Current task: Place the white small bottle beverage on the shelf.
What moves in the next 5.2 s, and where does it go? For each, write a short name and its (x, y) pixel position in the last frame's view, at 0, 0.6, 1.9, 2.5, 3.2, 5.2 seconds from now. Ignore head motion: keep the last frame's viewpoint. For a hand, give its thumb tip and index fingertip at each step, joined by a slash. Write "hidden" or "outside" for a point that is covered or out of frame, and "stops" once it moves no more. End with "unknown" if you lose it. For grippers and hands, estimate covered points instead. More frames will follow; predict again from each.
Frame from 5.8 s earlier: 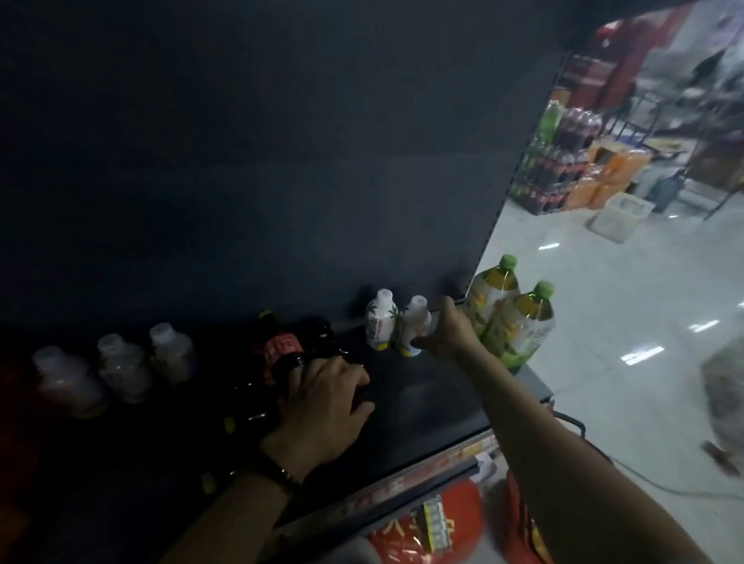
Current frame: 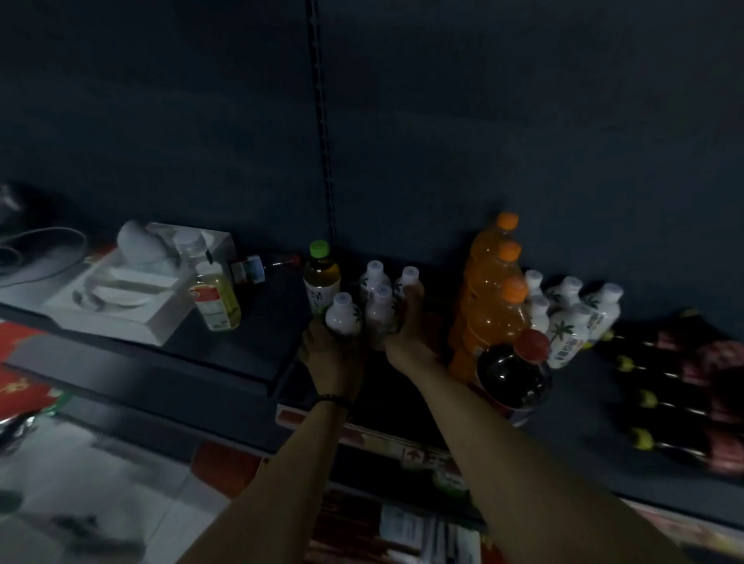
small white coconut drink bottle: (342, 317) (327, 343) (374, 259) (592, 268) (592, 280) (544, 355)
small white coconut drink bottle: (380, 312) (357, 331) (445, 240) (656, 316) (608, 341) (608, 341)
left hand: (367, 331)/(332, 323) (354, 366)/(316, 345) (376, 264)/(377, 238) (644, 291)/(629, 237) (626, 306)/(617, 263) (366, 362)/(365, 353)
right hand: (377, 294)/(409, 281) (346, 340)/(366, 292) (437, 252)/(454, 207) (645, 332)/(665, 298) (647, 302)/(666, 266) (370, 325)/(402, 286)

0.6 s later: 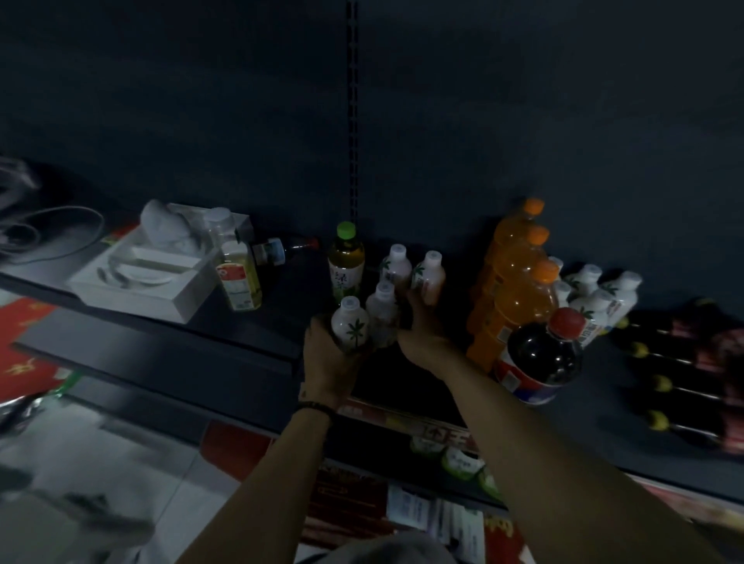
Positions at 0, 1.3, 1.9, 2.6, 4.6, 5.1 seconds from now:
small white coconut drink bottle: (350, 324) (411, 238) (621, 252) (618, 265) (567, 337) (567, 337)
small white coconut drink bottle: (382, 312) (495, 215) (680, 301) (626, 326) stops
left hand: (379, 346)/(340, 326) (420, 240)/(419, 215) (679, 272)/(663, 220) (656, 288)/(648, 247) (390, 343)/(388, 334) (375, 376)/(376, 366)
right hand: (373, 320)/(392, 274) (488, 226)/(504, 183) (669, 316)/(689, 283) (671, 287)/(691, 253) (401, 305)/(430, 268) (420, 262)/(421, 278)

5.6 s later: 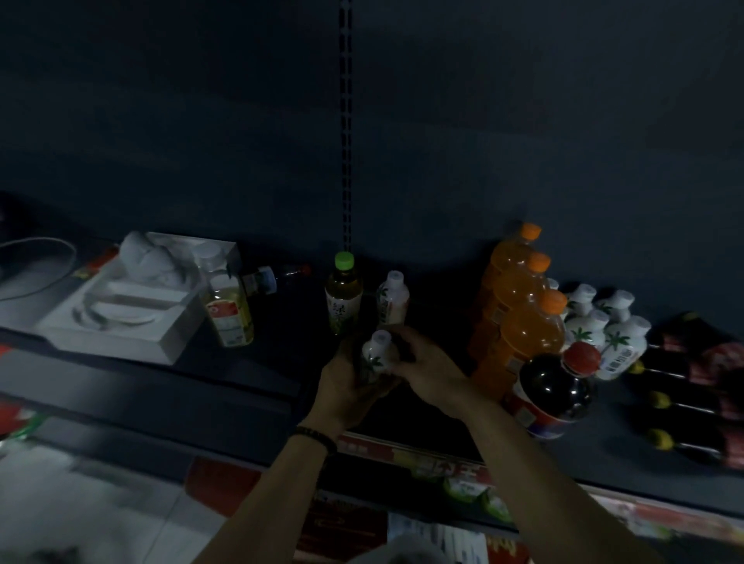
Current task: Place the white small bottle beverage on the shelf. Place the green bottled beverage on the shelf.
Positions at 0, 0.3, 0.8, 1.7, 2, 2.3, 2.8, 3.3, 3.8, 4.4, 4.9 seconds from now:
small white coconut drink bottle: (377, 356) (353, 366) (335, 367) (646, 242) (663, 297) (648, 322) (733, 315) (647, 375) (630, 379) stops
small white coconut drink bottle: (393, 299) (392, 302) (386, 333) (723, 305) (620, 372) (591, 373) stops
left hand: (395, 380)/(372, 340) (372, 382)/(344, 352) (351, 371)/(332, 348) (697, 266)/(669, 207) (705, 316)/(674, 276) (676, 340)/(652, 306) outside (608, 394)/(623, 345) (594, 391)/(608, 340) outside outside
right hand: (380, 369)/(377, 338) (381, 304)/(393, 288) (374, 326)/(383, 303) outside (620, 377)/(635, 350) (594, 389)/(601, 347) (723, 358)/(738, 307) (652, 400)/(669, 369) (632, 404)/(657, 374) outside outside

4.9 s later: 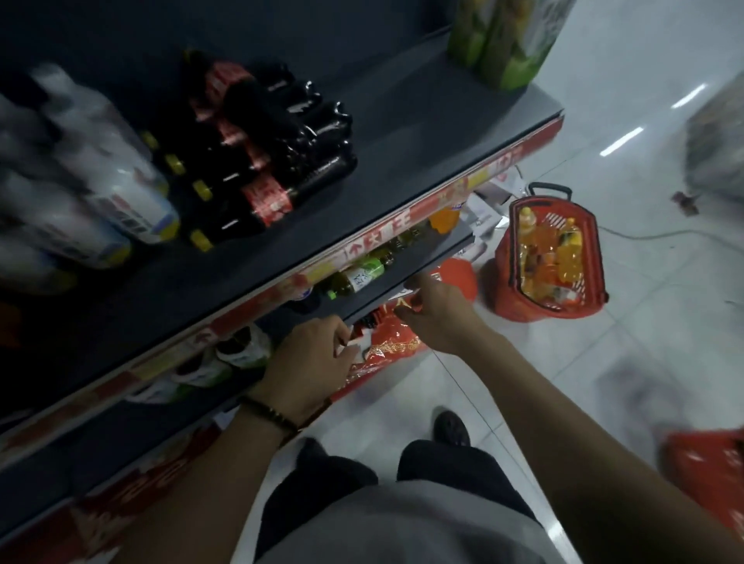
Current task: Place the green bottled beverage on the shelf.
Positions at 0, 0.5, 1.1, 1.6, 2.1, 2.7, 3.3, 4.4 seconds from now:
green tea bottle: hidden (361, 249) (349, 234) (390, 287) (418, 358) outside outside outside
green tea bottle: hidden (396, 232) (396, 232) (424, 273) (479, 321) outside outside outside
left hand: (358, 345)/(349, 339) (371, 294)/(359, 279) (363, 237)/(344, 251) (397, 301)/(391, 302) (455, 377)/(418, 357) outside outside outside
right hand: (398, 309)/(405, 283) (395, 272)/(393, 252) (400, 266)/(402, 242) (419, 281)/(422, 282) (482, 338)/(457, 310) outside outside outside

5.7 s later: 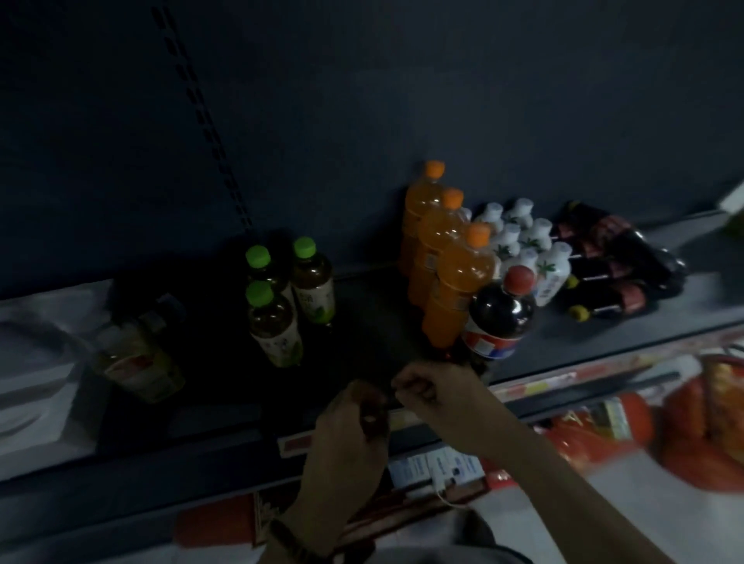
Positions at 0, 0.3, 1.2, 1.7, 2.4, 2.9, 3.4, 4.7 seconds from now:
green tea bottle: (614, 374) (614, 374) (614, 374) (573, 377) (590, 418) (600, 437) (664, 492) (297, 408)
green tea bottle: (585, 357) (585, 357) (585, 357) (585, 357) (576, 360) (589, 394) (711, 462) (352, 331)
left hand: (375, 413)/(382, 410) (537, 463)/(527, 463) (642, 428)/(624, 428) (597, 391)/(589, 392) (599, 402)/(574, 402) (609, 423)/(576, 419) (675, 480)/(640, 470) (321, 405)/(284, 384)
right hand: (402, 396)/(396, 391) (557, 434)/(551, 437) (666, 410)/(653, 394) (591, 383)/(584, 365) (579, 362)/(573, 340) (585, 406)/(578, 392) (702, 478)/(676, 462) (347, 356)/(348, 317)

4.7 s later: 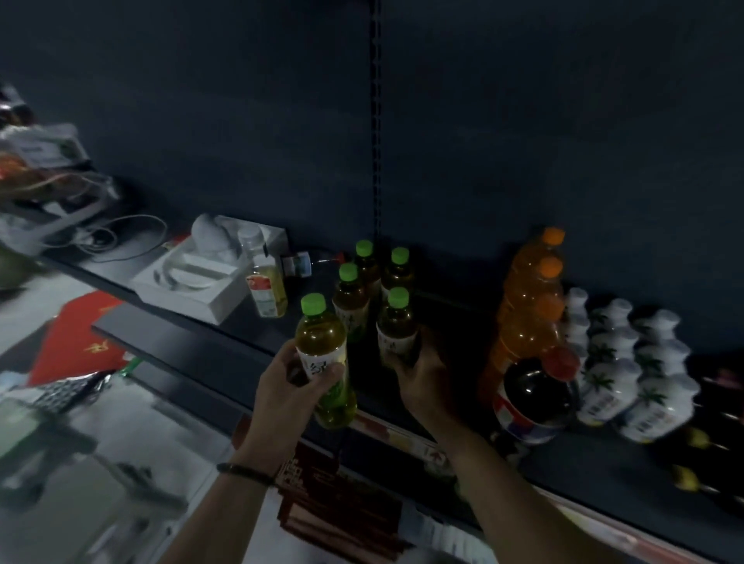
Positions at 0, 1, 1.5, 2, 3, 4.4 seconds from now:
green tea bottle: (324, 361) (362, 299) (421, 281) (420, 306) (424, 304) hidden
green tea bottle: (398, 335) (388, 318) (384, 311) (384, 311) (384, 311) hidden
left hand: (340, 370)/(325, 338) (367, 320)/(362, 290) (364, 306)/(329, 275) (350, 342)/(336, 312) (443, 493)/(443, 484) outside
right hand: (388, 355)/(403, 324) (385, 254)/(391, 245) (426, 244)/(438, 241) (426, 281)/(435, 268) (512, 510)/(504, 511) outside

